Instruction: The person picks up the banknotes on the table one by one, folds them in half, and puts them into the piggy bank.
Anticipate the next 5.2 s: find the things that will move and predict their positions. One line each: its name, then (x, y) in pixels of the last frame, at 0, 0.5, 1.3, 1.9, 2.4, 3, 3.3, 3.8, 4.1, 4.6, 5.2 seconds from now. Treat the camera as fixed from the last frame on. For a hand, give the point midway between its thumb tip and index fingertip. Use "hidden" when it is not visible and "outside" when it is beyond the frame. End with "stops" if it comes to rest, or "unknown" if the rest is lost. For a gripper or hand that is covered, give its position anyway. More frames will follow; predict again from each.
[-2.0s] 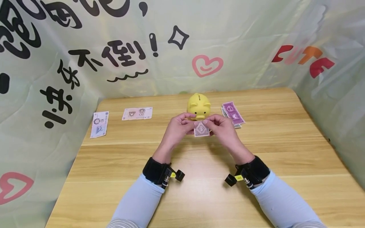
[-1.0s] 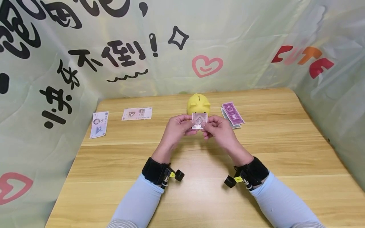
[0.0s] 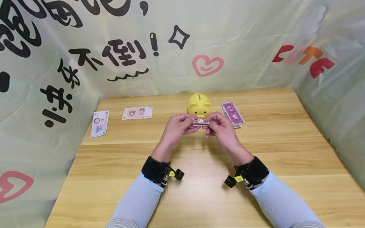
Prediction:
pale brown banknote: (201, 123) (201, 124) (199, 125) (202, 120) (201, 122) (201, 122) (201, 123) (200, 124) (201, 124) (201, 113) (207, 91)
left hand: (199, 119) (200, 120) (200, 124) (201, 121) (199, 120) (200, 121) (203, 122) (201, 123) (201, 124) (199, 114) (202, 99)
right hand: (210, 121) (205, 122) (203, 126) (209, 119) (208, 121) (208, 121) (205, 124) (206, 125) (206, 124) (208, 111) (208, 89)

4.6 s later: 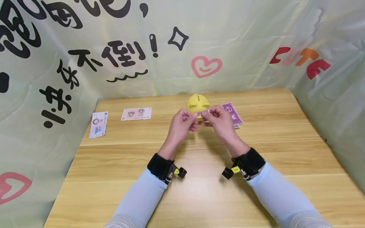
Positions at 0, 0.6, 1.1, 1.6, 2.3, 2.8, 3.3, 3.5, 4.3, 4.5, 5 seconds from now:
pale brown banknote: (200, 114) (206, 92) (201, 92) hidden hidden hidden hidden hidden hidden hidden hidden
purple banknote: (233, 113) (233, 113) (233, 113) (233, 113) (233, 113) (233, 113) (227, 111) (230, 111) (234, 112) (235, 112) (225, 107)
left hand: (198, 115) (201, 100) (203, 102) (203, 101) (202, 101) (202, 101) (202, 101) (198, 102) (196, 122) (196, 123) (202, 122)
right hand: (207, 112) (207, 90) (202, 90) (200, 95) (202, 99) (204, 97) (232, 104) (236, 113) (240, 116) (241, 113) (230, 108)

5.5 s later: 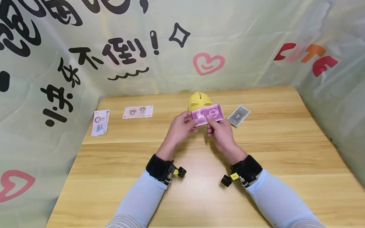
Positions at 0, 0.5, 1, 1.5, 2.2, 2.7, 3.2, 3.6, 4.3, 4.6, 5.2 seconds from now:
purple banknote: (207, 115) (202, 114) (200, 114) (197, 117) (201, 113) (201, 112) (199, 117) (198, 115) (199, 118) (199, 118) (197, 125)
left hand: (200, 119) (191, 114) (207, 115) (199, 114) (191, 116) (191, 114) (188, 109) (194, 113) stops
right hand: (211, 116) (215, 116) (204, 122) (209, 112) (216, 114) (218, 111) (214, 114) (209, 121) stops

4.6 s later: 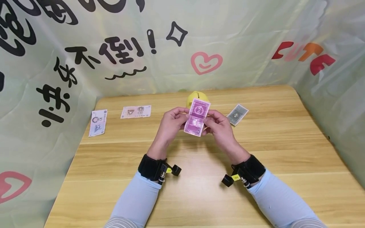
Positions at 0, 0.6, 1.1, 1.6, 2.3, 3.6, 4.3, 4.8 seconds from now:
purple banknote: (197, 117) (195, 124) (196, 126) (197, 130) (199, 119) (197, 120) (198, 122) (198, 124)
left hand: (193, 114) (193, 115) (194, 116) (199, 121) (197, 115) (194, 114) (200, 119) (200, 120)

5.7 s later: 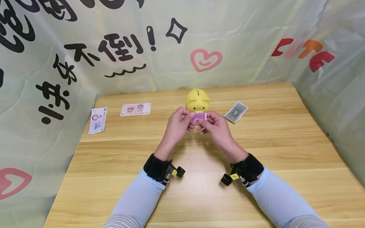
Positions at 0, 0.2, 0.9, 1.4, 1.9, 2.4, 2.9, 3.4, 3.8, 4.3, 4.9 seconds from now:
purple banknote: (199, 118) (200, 116) (200, 118) (199, 118) (198, 118) (199, 119) (199, 119) (201, 119) (202, 116) (207, 111) (209, 88)
left hand: (197, 115) (199, 116) (197, 115) (198, 116) (199, 117) (202, 120) (200, 120) (201, 121) (200, 119) (200, 117) (198, 96)
right hand: (202, 119) (205, 117) (208, 115) (208, 116) (207, 117) (204, 119) (205, 120) (209, 116) (207, 116) (211, 110) (213, 84)

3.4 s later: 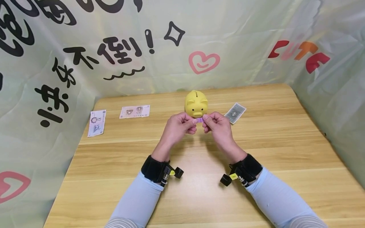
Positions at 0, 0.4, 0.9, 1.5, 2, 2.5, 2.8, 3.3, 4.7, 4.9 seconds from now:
purple banknote: (199, 120) (201, 117) (205, 112) (207, 90) (202, 87) (197, 87) (197, 88) hidden hidden hidden
left hand: (199, 122) (199, 120) (199, 118) (197, 98) stops
right hand: (207, 118) (206, 117) (210, 111) (211, 86) (204, 85) (199, 87) (199, 88) (198, 91) (201, 95) (201, 95)

